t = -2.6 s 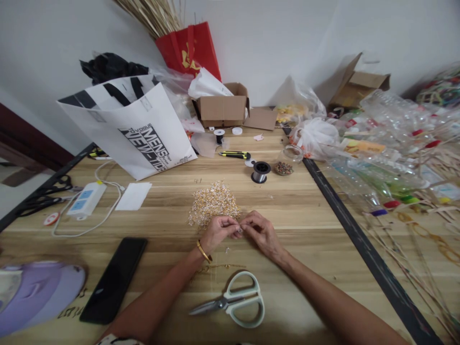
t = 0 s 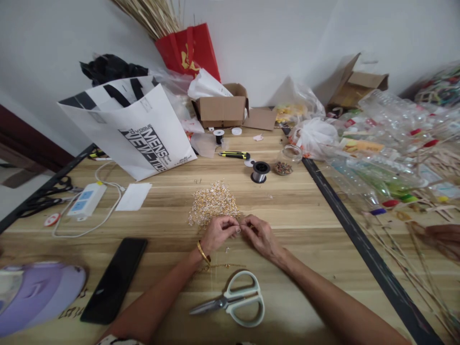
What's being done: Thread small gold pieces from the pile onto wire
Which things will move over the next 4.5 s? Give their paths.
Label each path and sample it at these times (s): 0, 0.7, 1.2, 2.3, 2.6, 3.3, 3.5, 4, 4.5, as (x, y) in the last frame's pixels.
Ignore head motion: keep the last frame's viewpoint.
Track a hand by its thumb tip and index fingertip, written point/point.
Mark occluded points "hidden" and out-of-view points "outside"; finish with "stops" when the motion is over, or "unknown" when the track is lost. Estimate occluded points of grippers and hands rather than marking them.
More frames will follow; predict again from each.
right hand: (243, 227)/(242, 231) (243, 224)/(244, 229) (242, 225)/(244, 230) (247, 223)/(242, 220) (245, 232)/(239, 223) (243, 231)/(241, 227) (244, 230)/(241, 229) (246, 230)/(242, 224) (244, 230)/(241, 229)

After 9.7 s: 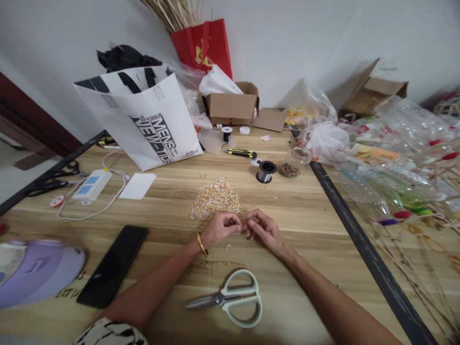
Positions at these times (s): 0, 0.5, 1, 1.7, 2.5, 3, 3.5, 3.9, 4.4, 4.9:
left hand: (242, 229)/(241, 229) (242, 224)/(239, 224) (242, 225)/(240, 225) (244, 228)/(242, 227) (245, 228)/(243, 226) (244, 226)/(242, 224) (245, 226)/(241, 225) (244, 222)/(241, 224) (239, 217)/(238, 218) (243, 224)/(242, 224)
right hand: (250, 222)/(247, 222) (247, 227)/(249, 222) (245, 230)/(242, 222) (246, 230)/(241, 231) (246, 228)/(245, 232) (246, 225)/(244, 227) (245, 227)/(245, 227) (249, 224)/(248, 227) (248, 226)/(245, 229) (247, 232)/(241, 229)

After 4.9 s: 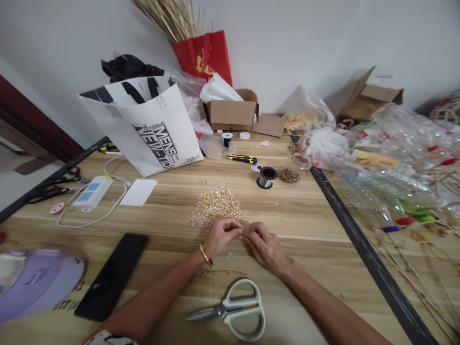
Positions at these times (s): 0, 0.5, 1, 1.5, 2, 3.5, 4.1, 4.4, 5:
left hand: (245, 232)/(244, 232) (240, 235)/(243, 237) (243, 234)/(244, 238) (244, 234)/(245, 240) (245, 239)/(251, 240) (244, 242)/(251, 243) (244, 239)/(248, 240) (244, 235)/(245, 237) (244, 232)/(241, 235)
right hand: (249, 240)/(243, 236) (249, 240)/(241, 236) (249, 238)/(244, 237) (247, 234)/(247, 239) (248, 234)/(248, 237) (248, 232)/(248, 238) (249, 231)/(249, 237) (250, 229)/(249, 236) (247, 234)/(247, 234)

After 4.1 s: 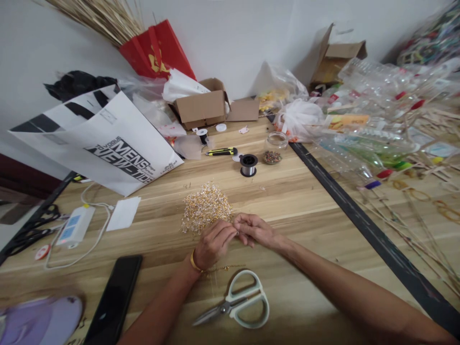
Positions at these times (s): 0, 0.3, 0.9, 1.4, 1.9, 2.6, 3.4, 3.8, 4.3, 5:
thin wire with small gold beads: (237, 232) (236, 231) (234, 228) (234, 229) (233, 229) (235, 230) (234, 229) (232, 226) (231, 226) (228, 222)
left hand: (233, 234)/(237, 234) (233, 230)/(234, 232) (233, 227)/(231, 230) (234, 229)/(232, 231) (234, 228)/(233, 232) (235, 232)/(233, 231) (234, 229)/(232, 231) (231, 224)/(231, 226) (228, 221)/(228, 223) (227, 218)/(223, 222)

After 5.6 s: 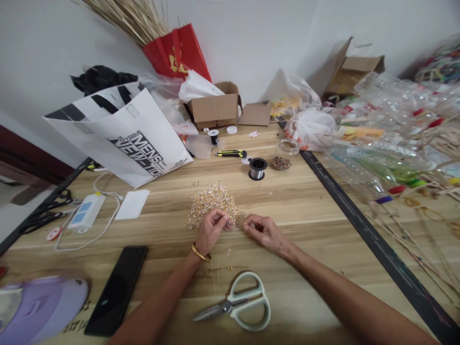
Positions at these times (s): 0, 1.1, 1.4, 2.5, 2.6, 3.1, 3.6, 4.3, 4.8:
thin wire with small gold beads: (232, 221) (236, 227) (237, 228) (240, 234) (241, 233) (241, 233) (239, 232) (235, 225) (232, 226)
left hand: (232, 216)/(228, 220) (236, 224)/(236, 229) (236, 226)/(236, 230) (242, 237)/(246, 228) (242, 238)/(245, 232) (241, 235)/(240, 237) (238, 232)/(238, 236) (236, 231)/(235, 233) (234, 228)/(232, 230)
right hand: (244, 227)/(246, 233) (242, 231)/(240, 235) (243, 233)/(239, 235) (247, 236)/(242, 233) (247, 236)/(243, 234) (247, 235)/(245, 235) (247, 233)/(245, 234) (247, 227)/(243, 222) (239, 315)/(226, 308)

